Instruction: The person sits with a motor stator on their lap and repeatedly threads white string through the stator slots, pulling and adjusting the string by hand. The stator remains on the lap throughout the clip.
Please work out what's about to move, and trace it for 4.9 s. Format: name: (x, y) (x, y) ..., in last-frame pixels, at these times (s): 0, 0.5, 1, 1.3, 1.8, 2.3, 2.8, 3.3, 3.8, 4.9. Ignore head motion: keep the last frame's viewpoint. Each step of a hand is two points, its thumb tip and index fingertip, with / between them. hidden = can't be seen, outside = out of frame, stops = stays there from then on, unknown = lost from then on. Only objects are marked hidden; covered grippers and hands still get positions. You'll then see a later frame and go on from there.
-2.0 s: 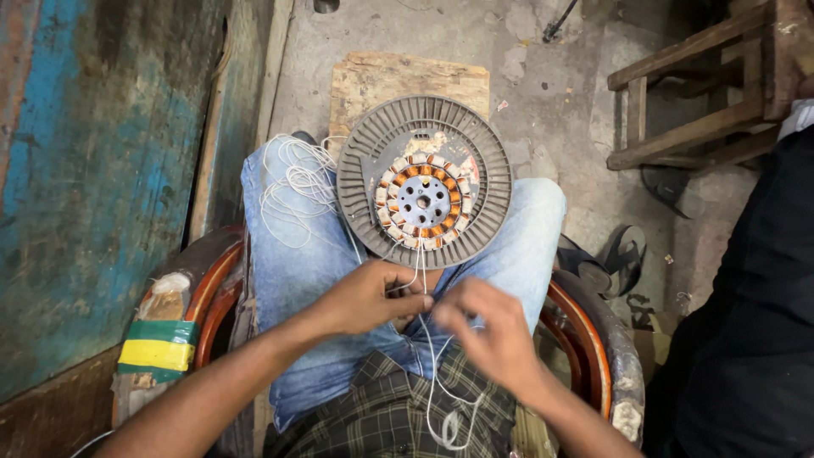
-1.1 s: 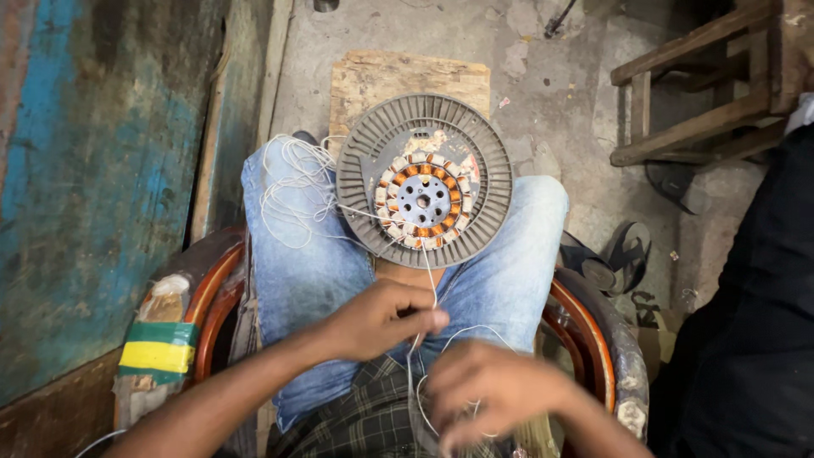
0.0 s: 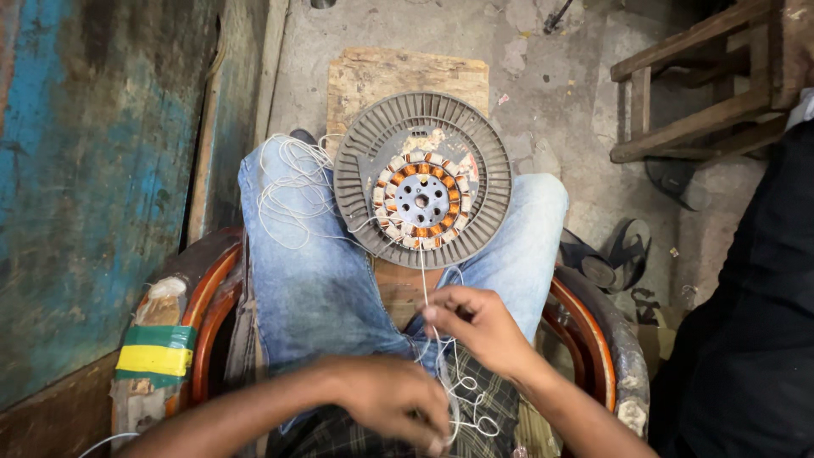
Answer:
white string: (430, 318) (443, 327) (430, 311) (432, 324) (428, 317) (438, 328) (442, 338) (443, 316) (446, 343) (436, 333)
left hand: (439, 436)/(443, 428) (439, 358)/(434, 375) (416, 303)/(427, 304) (388, 375)/(388, 371) (431, 341)/(420, 357) (425, 283)/(443, 300) (439, 453)/(440, 450) (396, 257)/(428, 282) (437, 428)/(427, 424) (418, 337)/(436, 319)
right hand: (431, 316)/(420, 310) (443, 299)/(431, 293) (469, 441)/(460, 434) outside (442, 363)/(440, 365) (462, 409)/(445, 408) (441, 289)/(427, 282) (429, 405)/(429, 399) (444, 299)/(429, 295) (450, 374)/(433, 372)

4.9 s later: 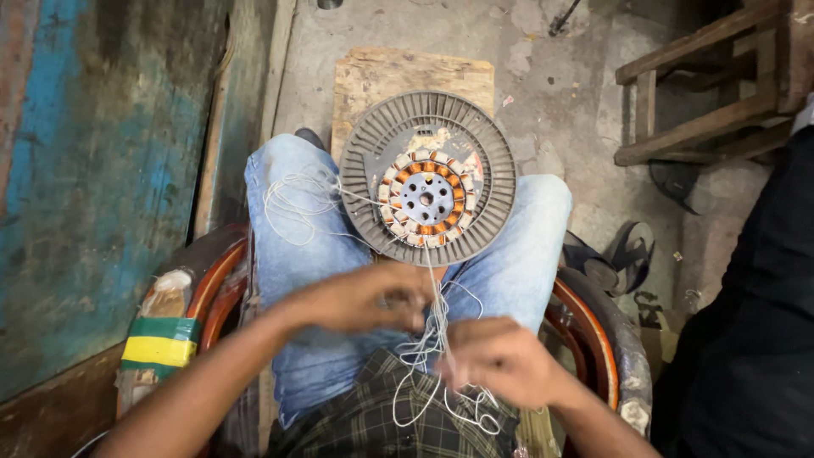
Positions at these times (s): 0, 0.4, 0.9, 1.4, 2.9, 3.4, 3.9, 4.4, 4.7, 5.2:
white string: (436, 331) (442, 343) (431, 331) (446, 339) (434, 349) (414, 300) (435, 308) (442, 317) (441, 321) (440, 346)
left hand: (419, 335)/(437, 317) (438, 424)/(442, 432) (418, 277)/(437, 286) (431, 423)/(425, 420) (330, 173)/(341, 177) (293, 162)/(262, 133) (389, 225)/(382, 206) (341, 211)/(341, 204) (433, 280)/(427, 300) (432, 325)/(423, 328)
right hand: (450, 371)/(433, 369) (438, 316)/(417, 312) (446, 444)/(438, 443) (454, 286)/(432, 279) (421, 308)/(417, 302) (408, 359)/(398, 349) (396, 403)/(385, 389) (415, 398)/(383, 388) (422, 410)/(392, 401) (432, 275)/(421, 269)

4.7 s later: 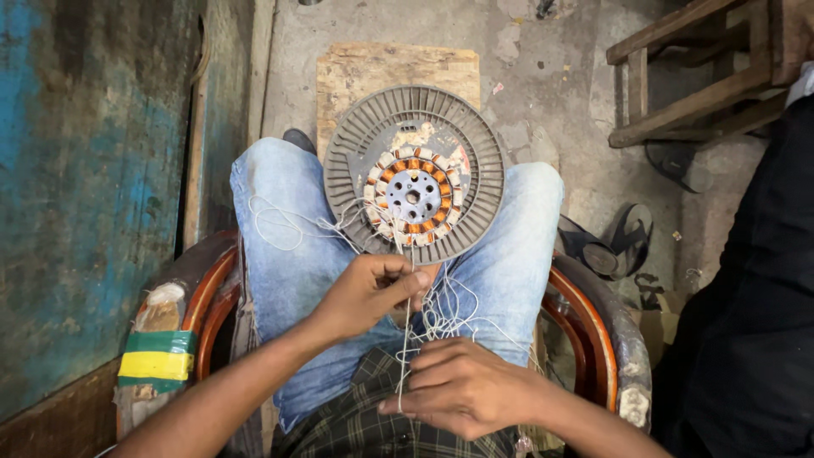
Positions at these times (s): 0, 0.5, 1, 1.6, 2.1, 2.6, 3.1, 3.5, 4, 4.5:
white string: (435, 318) (437, 343) (425, 320) (427, 331) (433, 326) (442, 337) (444, 330) (435, 325) (440, 334) (440, 315)
left hand: (425, 277)/(422, 297) (427, 322)/(419, 325) (355, 213)/(347, 217) (432, 307)/(428, 319) (417, 287)/(425, 288) (445, 413)/(443, 411) (428, 399)/(420, 406) (388, 246)/(415, 268) (428, 425)/(425, 421) (410, 280)/(420, 303)
right hand: (419, 409)/(388, 402) (426, 272)/(416, 265) (444, 396)/(429, 395) (442, 387)/(436, 368) (454, 400)/(442, 407) (451, 278)/(428, 284) (466, 300)/(460, 300) (436, 447)/(431, 440) (451, 276)/(425, 266) (449, 398)/(437, 391)

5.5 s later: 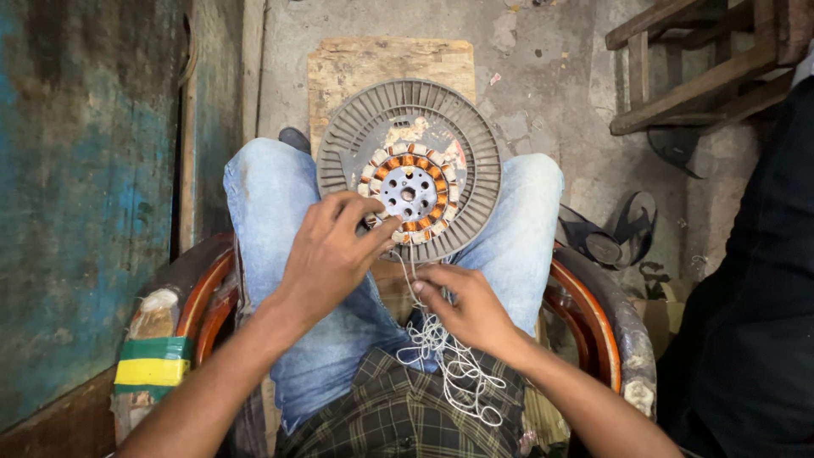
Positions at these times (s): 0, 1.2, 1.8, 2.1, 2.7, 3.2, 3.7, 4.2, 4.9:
white string: (435, 341) (432, 343) (450, 303) (450, 299) (454, 294) (438, 338) (435, 318) (438, 323) (436, 335)
left hand: (392, 254)/(393, 220) (377, 248)/(396, 225) (380, 246)/(399, 228) (377, 243)/(400, 221) (397, 277)/(414, 256) (385, 317)/(387, 295) (390, 333)/(395, 282) (245, 205)/(219, 177) (344, 296)/(305, 222)
right hand: (420, 286)/(413, 277) (421, 317)/(417, 306) (395, 337)/(401, 346) (384, 346)/(391, 354) (398, 346)/(397, 349) (446, 293)/(436, 300) (419, 332)/(412, 328) (485, 273)/(481, 264) (448, 303)/(447, 291)

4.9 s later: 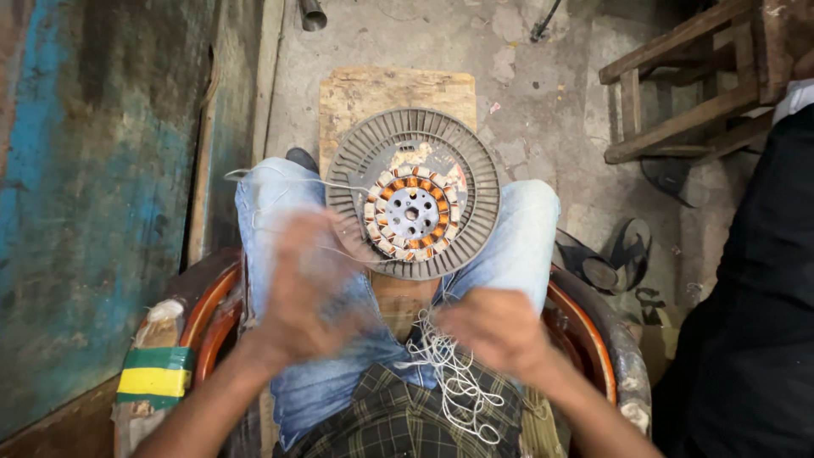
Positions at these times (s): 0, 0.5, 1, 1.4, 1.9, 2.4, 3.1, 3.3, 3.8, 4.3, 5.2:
white string: (439, 350) (443, 338) (439, 339) (435, 358) (441, 361) (440, 336) (437, 336) (422, 318) (423, 336) (365, 224) (278, 216)
left hand: (352, 310)/(320, 239) (251, 204)/(226, 180) (209, 194)/(218, 199) (392, 338)/(403, 315) (381, 318)/(377, 278) (254, 209)/(245, 192) (305, 247)/(286, 210) (393, 359)/(403, 324) (349, 294)/(314, 235) (235, 204)/(221, 181) (411, 362)/(424, 308)
right hand: (450, 320)/(449, 308) (505, 263)/(504, 254) (503, 261)/(502, 250) (428, 337)/(428, 323) (441, 332)/(437, 320) (497, 267)/(501, 259) (466, 298)/(457, 283) (422, 350)/(414, 335) (450, 326)/(441, 315) (487, 264)/(490, 256) (432, 346)/(427, 337)

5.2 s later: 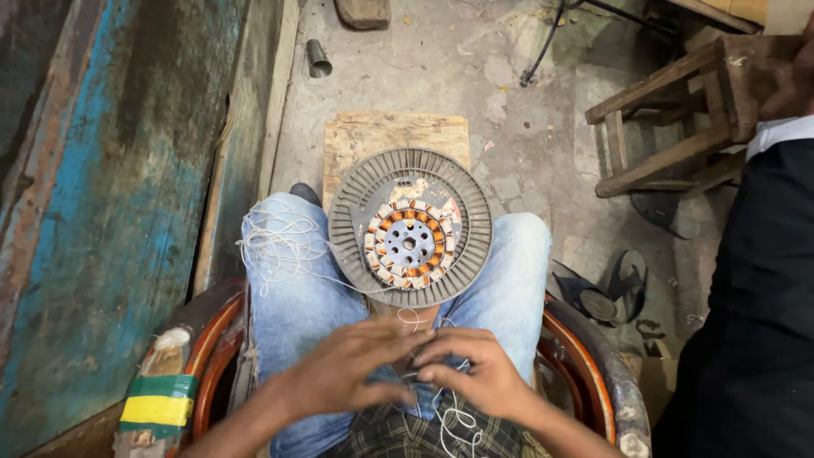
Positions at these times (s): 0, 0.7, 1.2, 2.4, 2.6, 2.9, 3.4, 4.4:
left hand: (408, 386)/(421, 332) (403, 389)/(407, 354) (323, 290)/(292, 245) (306, 279)/(289, 244) (392, 358)/(397, 354) (196, 217)/(199, 211) (306, 275)/(316, 276) (398, 384)/(406, 355)
right hand: (429, 371)/(424, 362) (422, 371)/(419, 359) (447, 326)/(448, 315) (455, 322)/(453, 312) (418, 370)/(418, 356) (492, 286)/(494, 277) (461, 312)/(465, 301) (419, 370)/(420, 356)

